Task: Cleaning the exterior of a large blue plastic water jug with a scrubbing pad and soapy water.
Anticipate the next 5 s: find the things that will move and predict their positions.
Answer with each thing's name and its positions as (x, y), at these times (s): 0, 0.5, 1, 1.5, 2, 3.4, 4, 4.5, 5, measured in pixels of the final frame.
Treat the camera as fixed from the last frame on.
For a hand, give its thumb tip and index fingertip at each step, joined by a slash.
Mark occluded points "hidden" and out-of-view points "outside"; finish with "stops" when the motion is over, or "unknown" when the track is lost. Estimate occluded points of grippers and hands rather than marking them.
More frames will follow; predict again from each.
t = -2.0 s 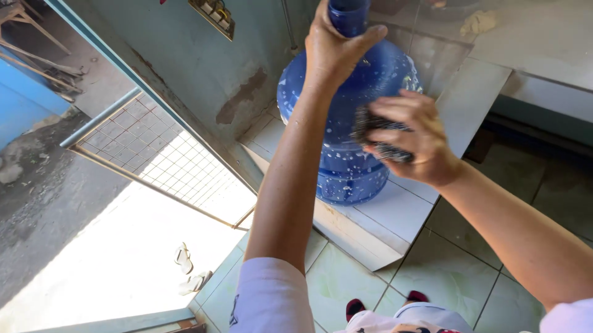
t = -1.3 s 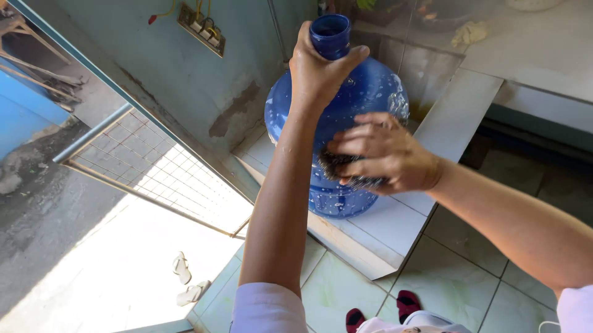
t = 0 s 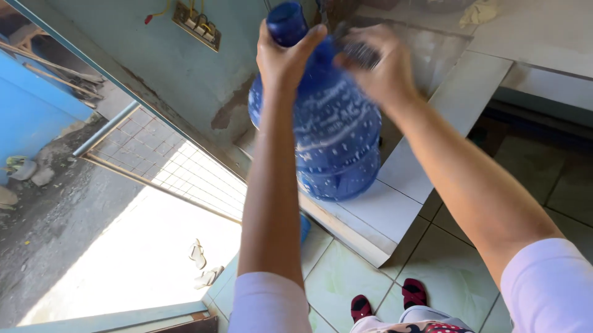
large blue plastic water jug: (324, 111) (321, 99) (336, 109) (339, 123) (337, 111) (324, 122) (305, 114) (305, 109) (305, 106)
steel wool scrubbing pad: (359, 52) (350, 91) (393, 73) (393, 57) (393, 39) (388, 64) (395, 59) (382, 66) (376, 79)
left hand: (330, 41)/(307, 24) (330, 17)/(298, 5) (335, 46)/(317, 32) (336, 79)/(336, 48) (336, 45)/(323, 24) (350, 44)/(348, 20) (333, 36)/(317, 13) (332, 24)/(313, 1) (333, 20)/outside
right hand: (333, 65)/(345, 47) (325, 102)/(340, 84) (381, 63)/(370, 67) (387, 77)/(379, 81) (389, 46)/(379, 58) (361, 66)/(397, 48) (372, 63)/(386, 62) (358, 65)/(374, 62) (356, 81)/(374, 68)

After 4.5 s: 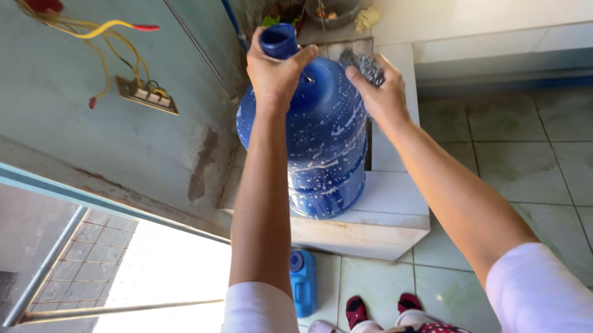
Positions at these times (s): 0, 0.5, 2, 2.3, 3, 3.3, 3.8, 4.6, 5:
large blue plastic water jug: (310, 130) (311, 127) (328, 132) (335, 118) (347, 109) (339, 112) (340, 114) (355, 127) (356, 124)
steel wool scrubbing pad: (364, 68) (367, 78) (378, 68) (408, 90) (418, 103) (376, 128) (363, 117) (384, 34) (401, 34)
left hand: (313, 48)/(286, 35) (313, 45)/(287, 34) (324, 79)/(318, 47) (356, 48)/(336, 30) (354, 30)/(332, 23) (345, 28)/(335, 29) (362, 29)/(337, 17) (359, 35)/(336, 25) (368, 46)/(353, 20)
right hand: (346, 73)/(351, 69) (351, 86)/(358, 72) (373, 64)/(362, 78) (394, 91)/(407, 79) (408, 109)/(415, 93) (351, 141)/(372, 123) (347, 127)/(358, 107) (366, 49)/(381, 35) (379, 45)/(400, 30)

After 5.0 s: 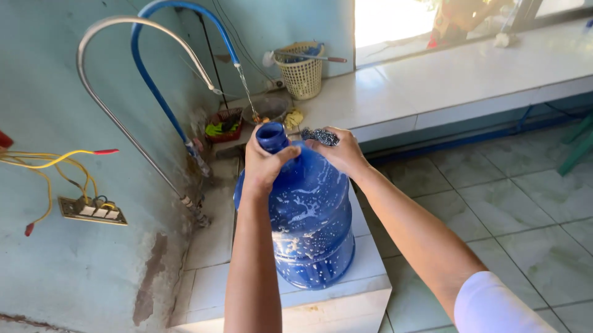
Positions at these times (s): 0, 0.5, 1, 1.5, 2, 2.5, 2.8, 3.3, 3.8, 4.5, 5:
large blue plastic water jug: (301, 211) (306, 210) (300, 206) (313, 208) (323, 212) (293, 248) (292, 242) (295, 240) (298, 243) (296, 244) (288, 250)
steel wool scrubbing pad: (321, 137) (318, 147) (338, 146) (359, 176) (373, 167) (312, 199) (297, 200) (291, 191) (304, 187) (338, 173) (324, 219)
left hand: (297, 149)/(282, 133) (302, 147)/(281, 129) (295, 144)/(274, 134) (306, 157)/(289, 140) (320, 172)/(304, 154) (194, 272)/(207, 267) (263, 226)/(235, 212) (261, 216)/(254, 206) (267, 221)/(257, 211) (273, 235)/(253, 223) (287, 211)/(276, 205)
right hand: (306, 146)/(319, 134) (304, 161)/(312, 147) (324, 153)/(326, 150) (358, 171)/(349, 171) (373, 167)/(363, 168) (306, 210)/(309, 193) (292, 214)/(295, 197) (281, 204)/(288, 186) (297, 199)/(306, 180) (329, 179)/(334, 169) (321, 238)/(322, 223)

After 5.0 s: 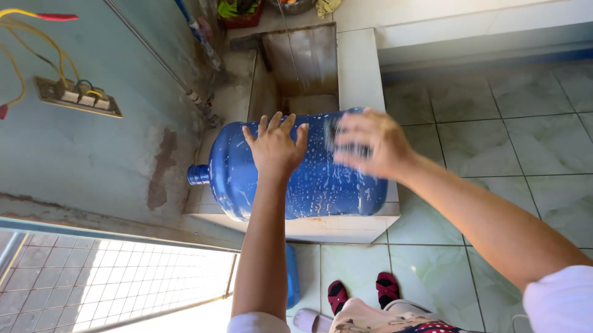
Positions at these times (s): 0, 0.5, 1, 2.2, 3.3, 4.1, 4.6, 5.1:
large blue plastic water jug: (298, 166) (298, 169) (296, 175) (288, 164) (293, 158) (304, 158) (300, 157) (310, 161)
steel wool scrubbing pad: (345, 139) (345, 176) (356, 101) (344, 95) (288, 114) (277, 125) (290, 94) (359, 77)
left hand: (302, 124)/(290, 115) (304, 128)/(289, 119) (300, 135)/(286, 125) (275, 137)/(252, 123) (256, 118)/(256, 117) (242, 124)/(245, 115) (247, 120)/(239, 123) (260, 144)/(245, 137)
right hand: (338, 160)/(341, 143) (349, 194)/(342, 180) (345, 116)/(350, 100) (335, 113)/(340, 82) (286, 128)/(284, 109) (272, 137)/(273, 118) (279, 108)/(292, 93) (351, 100)/(365, 70)

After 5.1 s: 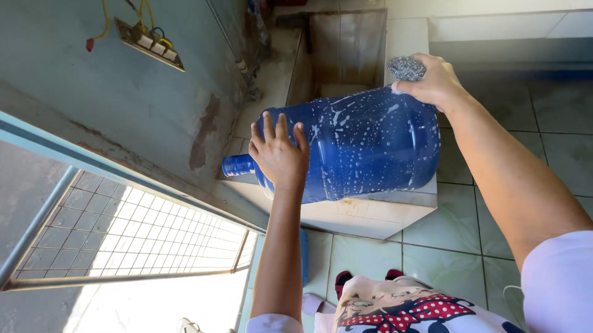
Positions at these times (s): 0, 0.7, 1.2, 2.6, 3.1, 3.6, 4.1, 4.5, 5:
large blue plastic water jug: (345, 148) (337, 154) (337, 150) (331, 142) (336, 144) (330, 149) (346, 155) (353, 161) (351, 159)
steel wool scrubbing pad: (406, 68) (388, 101) (384, 93) (365, 88) (345, 110) (330, 137) (343, 103) (320, 113) (325, 102)
left hand: (296, 123)/(280, 114) (326, 109)/(322, 99) (321, 101)/(315, 97) (318, 82)/(314, 90) (311, 102)/(305, 87) (292, 108)/(292, 97) (306, 112)/(297, 99) (292, 107)/(296, 95) (308, 120)/(291, 99)
right hand: (394, 91)/(413, 62) (378, 111)/(385, 93) (371, 110)/(376, 95) (354, 103)/(361, 87) (335, 127)/(339, 108) (323, 154)/(318, 133) (335, 118)/(338, 100) (309, 129)/(314, 110) (317, 115)/(329, 93)

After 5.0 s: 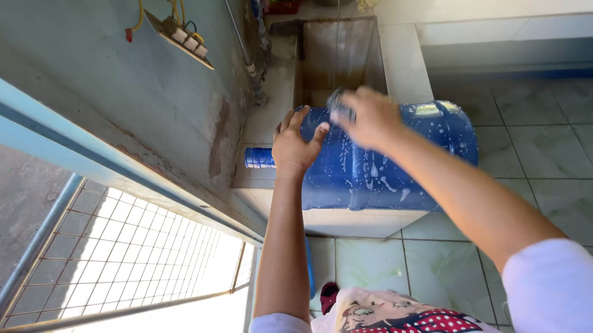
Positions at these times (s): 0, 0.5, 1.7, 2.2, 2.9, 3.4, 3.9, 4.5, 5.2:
large blue plastic water jug: (369, 160) (368, 162) (365, 154) (361, 158) (367, 161) (366, 157) (363, 163) (354, 136) (361, 142)
steel wool scrubbing pad: (340, 107) (343, 144) (427, 87) (384, 101) (357, 102) (364, 95) (371, 103) (429, 88) (399, 75)
left hand: (325, 125)/(306, 106) (310, 124)/(304, 110) (357, 120)/(340, 106) (353, 125)/(339, 109) (336, 120)/(333, 116) (339, 129)/(338, 120) (355, 139)/(336, 127) (355, 161)/(334, 147) (333, 97)/(324, 96)
right hand: (333, 120)/(342, 100) (346, 168)/(338, 142) (415, 95)/(425, 94) (375, 109)/(390, 94) (355, 112)/(361, 100) (358, 105)/(363, 94) (372, 111)/(370, 103) (420, 108)/(426, 80) (386, 77)/(402, 68)

